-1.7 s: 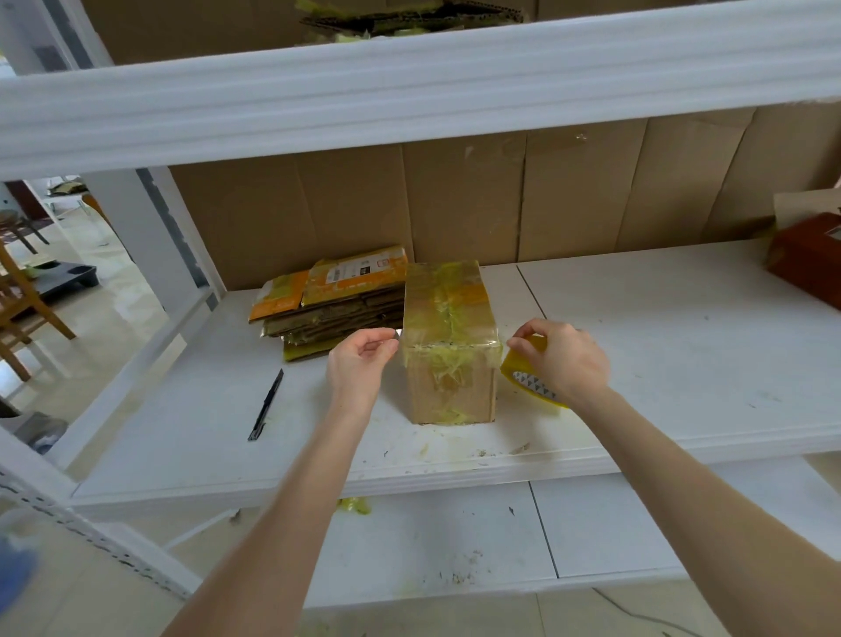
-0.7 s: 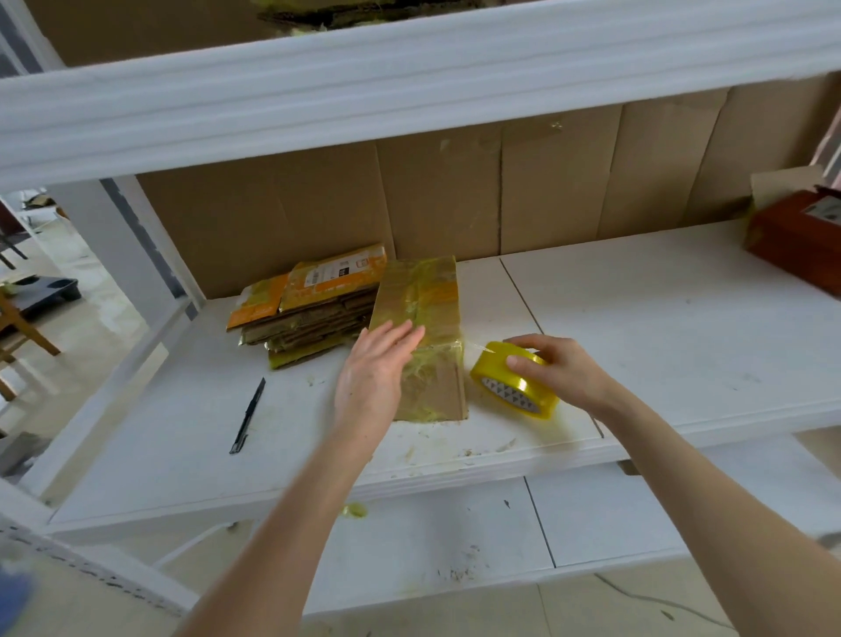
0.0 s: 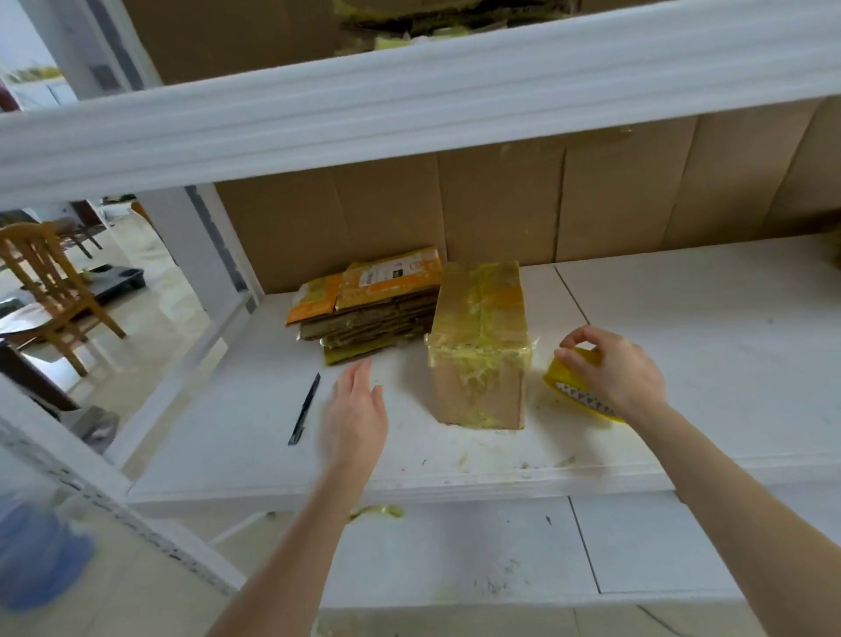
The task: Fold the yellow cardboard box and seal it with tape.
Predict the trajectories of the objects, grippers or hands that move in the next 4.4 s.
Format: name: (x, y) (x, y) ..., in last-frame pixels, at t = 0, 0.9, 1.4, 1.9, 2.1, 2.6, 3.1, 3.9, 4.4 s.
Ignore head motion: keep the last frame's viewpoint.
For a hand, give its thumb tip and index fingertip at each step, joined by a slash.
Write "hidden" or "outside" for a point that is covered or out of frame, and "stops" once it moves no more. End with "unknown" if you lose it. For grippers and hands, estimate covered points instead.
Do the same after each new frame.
yellow tape roll: (585, 385) (589, 386) (608, 386) (607, 393) (608, 392) (624, 413) (607, 387) (579, 381) (625, 392)
slim metal utility knife: (305, 408) (557, 333) (550, 344) (591, 379) (578, 372) (561, 378) (544, 384) (306, 417) (306, 417)
left hand: (374, 386)/(362, 359) (534, 341)/(532, 321) (527, 347)/(527, 332) (557, 391)/(563, 343) (545, 390)/(554, 349) (528, 383)/(546, 351) (531, 388)/(537, 373) (367, 335)/(370, 326) (604, 330)/(606, 316)
right hand: (558, 343)/(565, 349) (562, 352)/(558, 341) (579, 355)/(579, 349) (586, 350)/(582, 361) (585, 348)/(582, 358) (597, 353)/(589, 364) (603, 329)/(599, 340) (573, 326)/(573, 337) (616, 333)/(616, 344)

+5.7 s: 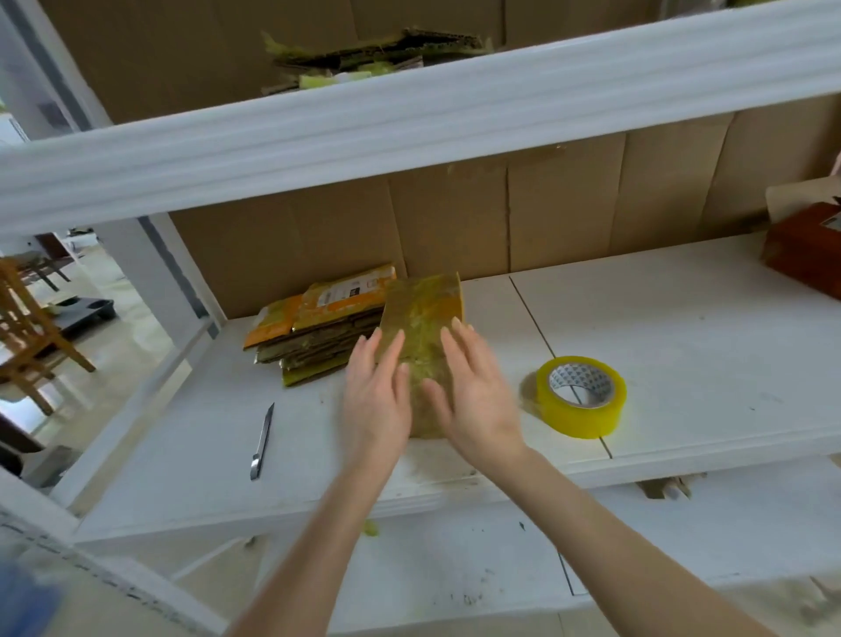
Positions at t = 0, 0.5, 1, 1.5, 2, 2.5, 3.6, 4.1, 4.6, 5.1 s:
yellow-taped cardboard box: (422, 355) (433, 355) (428, 357) (428, 357) (382, 365) (386, 396) (379, 372) (386, 370) stops
yellow tape roll: (580, 395) (580, 395) (580, 395) (580, 395) (580, 395) (580, 395) (580, 395) (545, 383) (500, 355) (519, 372)
left hand: (402, 364)/(398, 333) (400, 359)/(379, 327) (374, 357)/(370, 332) (388, 356)/(374, 332) (391, 365)/(363, 322) (287, 377)/(293, 341) (376, 391)/(384, 361) (386, 388)/(393, 359) (470, 336)/(466, 318) (486, 351)/(481, 341)
right hand: (429, 374)/(446, 331) (448, 357)/(473, 320) (467, 344)/(470, 331) (460, 359)/(473, 325) (447, 318)/(479, 298) (429, 345)/(427, 329) (417, 372)/(420, 352) (526, 394)/(538, 372) (483, 360)/(486, 343) (495, 360)/(504, 372)

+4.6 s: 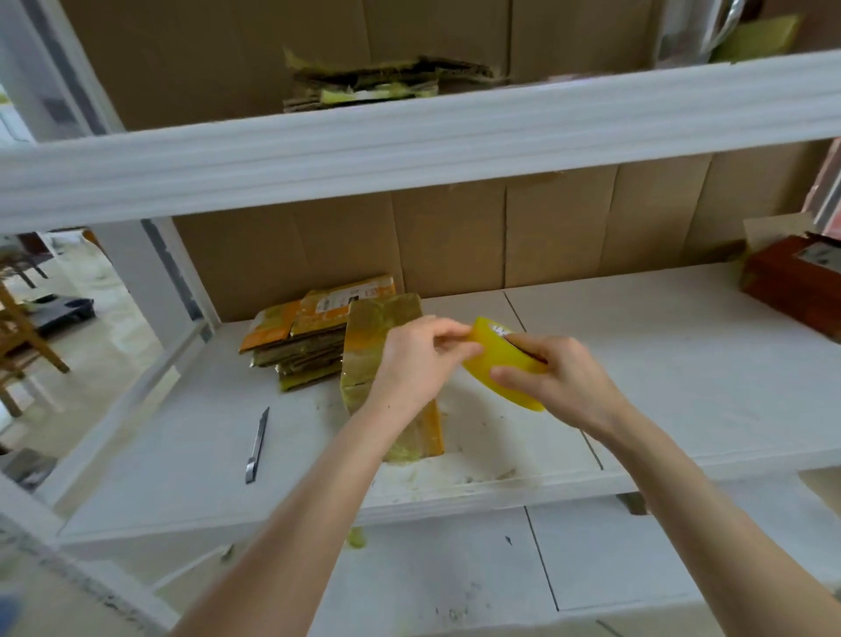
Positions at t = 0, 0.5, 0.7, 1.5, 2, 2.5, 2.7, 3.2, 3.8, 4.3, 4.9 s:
yellow tape roll: (506, 364) (533, 381) (530, 384) (529, 411) (516, 386) (494, 387) (489, 383) (452, 391) (464, 404) (484, 400) (454, 401)
left hand: (477, 345)/(474, 327) (492, 360)/(487, 350) (474, 349)/(473, 360) (349, 352)/(356, 366) (306, 372)/(313, 380) (300, 381)/(305, 387) (311, 387)/(316, 392) (334, 381)/(323, 375) (372, 402)/(392, 365) (376, 390)/(392, 364) (257, 444)/(252, 436)
right hand: (489, 368)/(491, 352) (501, 369)/(509, 380) (495, 370)/(505, 375) (502, 398)/(520, 403) (489, 368)/(483, 345) (475, 356)/(479, 355) (472, 356)/(477, 356) (434, 370)/(443, 369) (459, 402)/(459, 384) (467, 372)/(468, 374) (454, 383)/(444, 378)

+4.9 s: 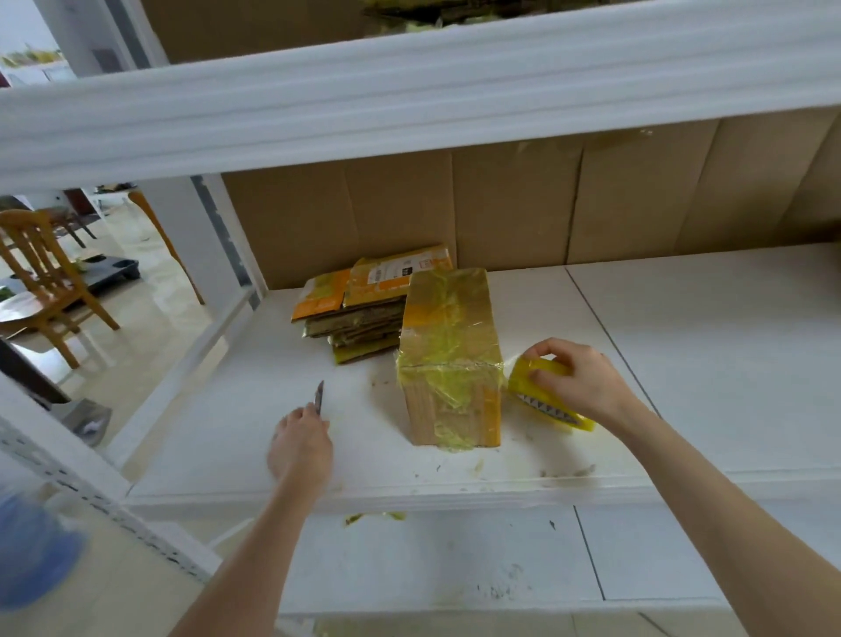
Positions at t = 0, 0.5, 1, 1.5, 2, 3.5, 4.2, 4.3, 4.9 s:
yellow-taped cardboard box: (451, 359) (451, 359) (457, 352) (463, 352) (469, 355) stops
yellow tape roll: (549, 394) (560, 396) (575, 395) (585, 391) (591, 395) (601, 405) (572, 395) (573, 394) (637, 405)
slim metal utility knife: (317, 408) (443, 373) (516, 358) (515, 363) (521, 362) (533, 382) (316, 390) (311, 399) (316, 406)
left hand: (318, 419)/(311, 409) (424, 394)/(422, 383) (503, 362)/(499, 354) (505, 363)/(498, 360) (514, 370)/(507, 360) (511, 404)/(528, 387) (311, 404)/(313, 402) (303, 414)/(304, 412) (618, 344)/(618, 313)
right hand: (533, 370)/(525, 364) (537, 362)/(534, 353) (549, 383)/(566, 359) (567, 376)/(577, 356) (581, 366)/(579, 365) (600, 358)/(594, 368) (567, 345)/(573, 353) (575, 342)/(578, 353) (634, 342)/(638, 359)

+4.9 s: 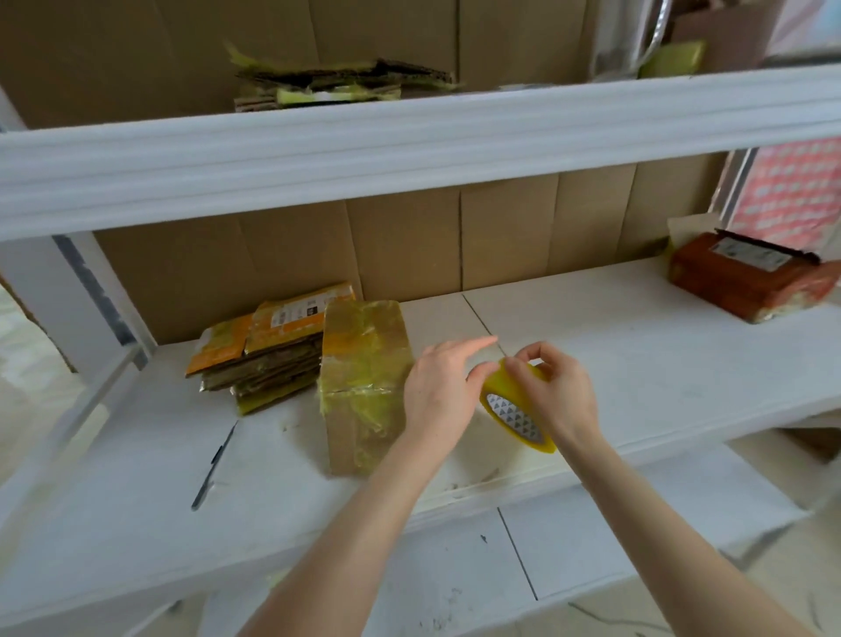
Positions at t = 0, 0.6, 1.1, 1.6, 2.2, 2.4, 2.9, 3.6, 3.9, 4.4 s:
yellow tape roll: (519, 407) (519, 391) (507, 424) stops
left hand: (494, 357)/(492, 331) (473, 359)/(467, 370) (336, 413)/(345, 379) (347, 399)/(296, 368) (312, 393)/(313, 386) (322, 382)/(301, 356) (307, 397)/(305, 378) (292, 413)/(295, 390) (294, 414)/(301, 390) (345, 411)/(304, 381)
right hand: (508, 354)/(513, 367) (502, 371)/(501, 358) (437, 394)/(441, 364) (373, 393)/(406, 352) (410, 388)/(409, 358) (381, 377)/(390, 370) (403, 396)/(395, 370) (378, 438)/(376, 393) (396, 438)/(391, 394) (396, 422)/(390, 392)

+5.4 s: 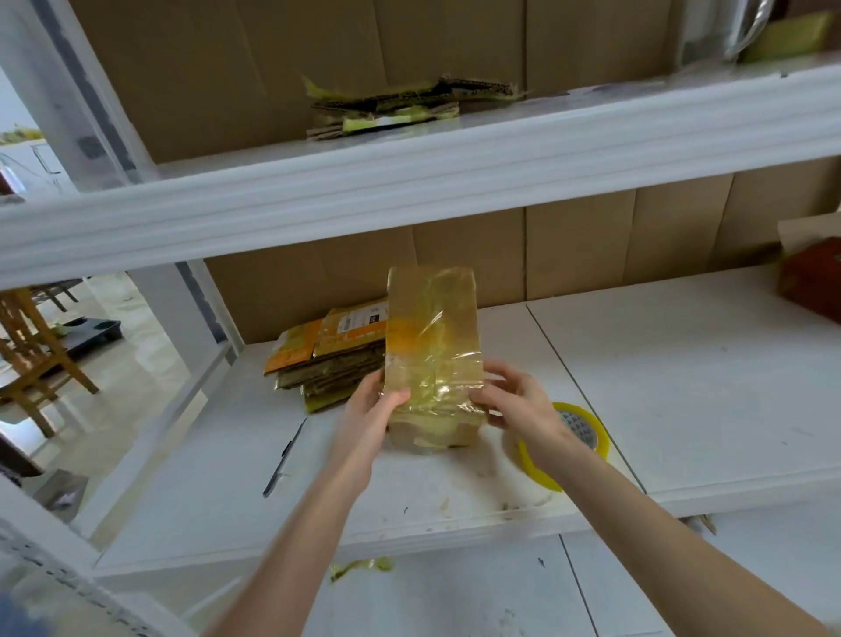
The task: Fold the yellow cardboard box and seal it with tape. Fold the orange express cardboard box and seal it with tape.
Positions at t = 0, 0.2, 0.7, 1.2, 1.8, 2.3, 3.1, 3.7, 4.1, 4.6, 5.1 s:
yellow-taped cardboard box: (434, 355) (450, 330) (458, 331) (466, 299) (517, 294) (561, 306) (831, 278) outside outside outside hidden
left hand: (408, 390)/(397, 371) (412, 395)/(402, 348) (417, 376)/(408, 341) (423, 334)/(414, 308) (491, 340)/(463, 302) (509, 328)/(506, 312) (741, 340)/(739, 297) outside/(801, 271) (825, 300)/(788, 276) (640, 353)/(618, 319) (402, 432)/(390, 402)
right hand: (470, 395)/(470, 370) (469, 356)/(485, 329) (513, 315)/(484, 334) (482, 348)/(491, 316) (550, 344)/(542, 323) (603, 359)/(602, 320) outside/(838, 289) outside outside (654, 334)/(644, 305) (460, 395)/(454, 367)

